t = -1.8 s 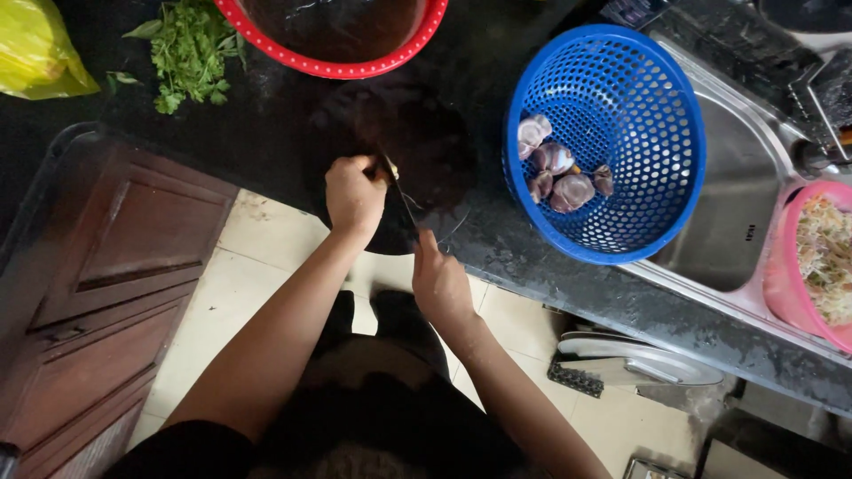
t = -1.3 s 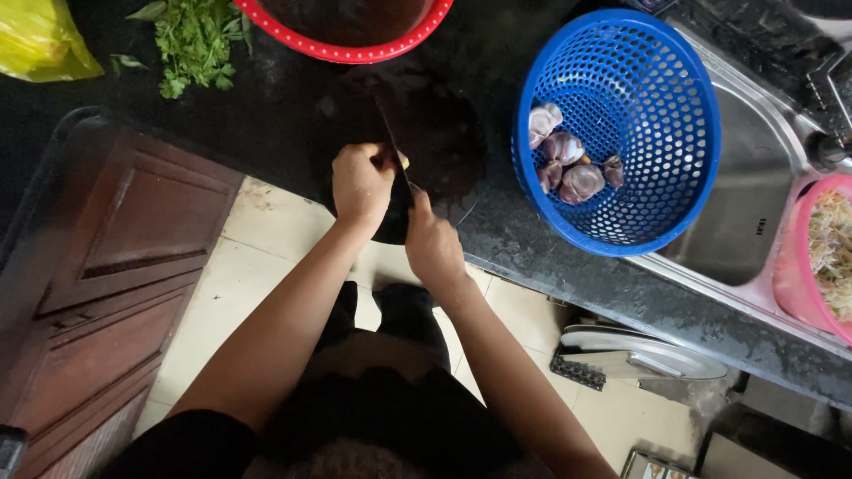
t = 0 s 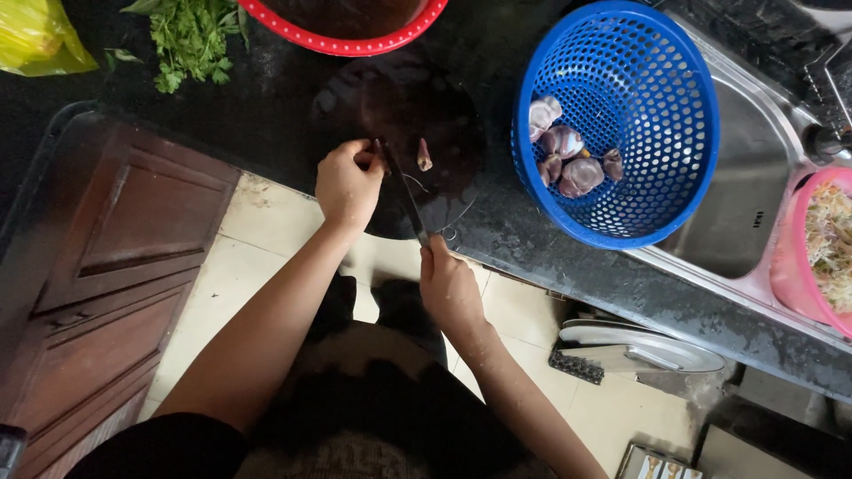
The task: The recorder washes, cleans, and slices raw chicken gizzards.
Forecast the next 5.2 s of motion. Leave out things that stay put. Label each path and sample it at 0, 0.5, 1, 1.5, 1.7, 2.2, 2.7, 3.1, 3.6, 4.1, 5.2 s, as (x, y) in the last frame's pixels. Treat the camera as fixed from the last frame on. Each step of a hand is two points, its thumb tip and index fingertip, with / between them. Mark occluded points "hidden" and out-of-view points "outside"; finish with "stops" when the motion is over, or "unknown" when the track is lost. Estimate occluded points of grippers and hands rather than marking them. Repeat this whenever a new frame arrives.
wooden-handled knife: (414, 216) (410, 212) (411, 210) (484, 236) (486, 237) (465, 227) (461, 225) (461, 224) (460, 223) (463, 220) (495, 254)
purplish chicken gizzard piece: (374, 160) (375, 162) (382, 157) hidden hidden hidden hidden hidden hidden hidden (418, 162)
narrow reddish gizzard slice: (423, 154) (423, 154) (423, 154) (445, 165) (446, 169) (431, 166) (429, 165) (431, 166) (432, 172) (438, 178) (447, 176)
left hand: (380, 155)/(369, 142) (381, 157)/(377, 152) (377, 160)/(374, 152) (436, 167)/(434, 155) (446, 168)/(445, 160) (433, 168)/(429, 159) (433, 166)/(429, 153) (433, 168)/(429, 150) (433, 171)/(429, 159) (438, 172)/(434, 163) (419, 166)/(418, 154)
right hand: (426, 252)/(430, 249) (421, 248)/(428, 237) (420, 241)/(430, 224) (479, 268)/(483, 270) (478, 263)/(481, 263) (464, 258)/(468, 257) (461, 259)/(465, 255) (460, 259)/(465, 254) (458, 258)/(465, 252) (459, 252)/(468, 243) (486, 287)/(487, 281)

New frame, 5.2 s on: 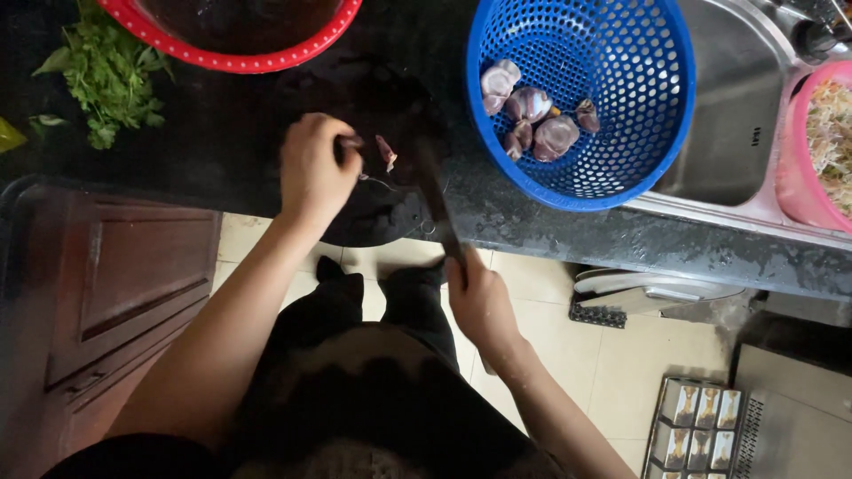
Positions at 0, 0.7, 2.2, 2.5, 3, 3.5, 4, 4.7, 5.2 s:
wooden-handled knife: (445, 229) (443, 194) (390, 197) stops
purplish chicken gizzard piece: (351, 142) (316, 153) hidden hidden hidden hidden hidden hidden hidden
left hand: (354, 147)/(349, 134) (316, 169)/(319, 142) (434, 236)/(439, 203) (714, 283)/(735, 255) outside outside outside (681, 321)/(685, 293) (640, 343)/(634, 323)
right hand: (449, 262)/(451, 255) (445, 219)/(453, 226) (810, 152)/(801, 127) outside outside outside outside unknown

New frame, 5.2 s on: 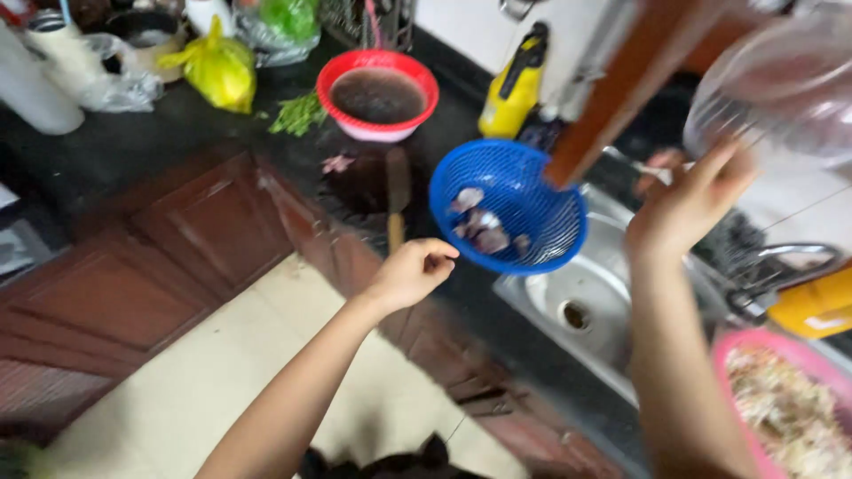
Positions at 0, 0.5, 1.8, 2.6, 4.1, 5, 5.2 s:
wooden-handled knife: (397, 202) (397, 202) (403, 114) hidden (443, 165) (457, 169) (460, 163)
clear plastic bowl: (779, 100) (355, 243) (332, 118) stops
left hand: (449, 267)/(454, 259) (308, 233)/(328, 248) (365, 149)/(384, 137) (372, 161)/(381, 159) (491, 200)/(493, 205) (489, 221)/(495, 223) (495, 229)/(499, 233)
right hand: (726, 150)/(724, 138) (374, 297)/(358, 282) (400, 205)/(420, 199) (571, 168)/(579, 167) (412, 253)/(431, 259) (418, 255)/(434, 263) (421, 250)/(436, 258)

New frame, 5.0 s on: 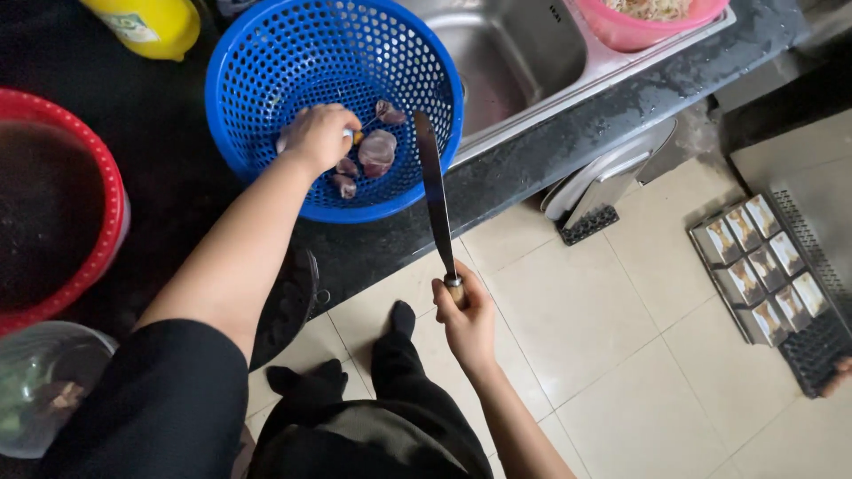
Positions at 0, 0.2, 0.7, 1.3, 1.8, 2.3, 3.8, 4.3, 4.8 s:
wooden-handled knife: (439, 220) (443, 212) (423, 222) (245, 302) (235, 316) (231, 323) (237, 301) (312, 301) (299, 279)
small gizzard piece with yellow fat: (357, 136) (333, 138) (265, 143) (188, 296) (166, 295) (161, 303) (174, 289) (194, 287) (126, 324)
left hand: (350, 138)/(355, 130) (349, 130)/(356, 127) (293, 145)/(284, 144) (190, 284)/(198, 291) (183, 283)/(173, 283) (186, 288)/(172, 280) (185, 278)/(182, 287) (199, 285)/(185, 272) (145, 318)/(131, 319)
right hand: (436, 285)/(443, 261) (436, 282)/(442, 258) (424, 294)/(430, 269) (291, 344)/(286, 316) (281, 351)/(269, 325) (277, 357)/(269, 333) (284, 330)/(278, 310) (348, 342)/(344, 321) (337, 324)/(334, 304)

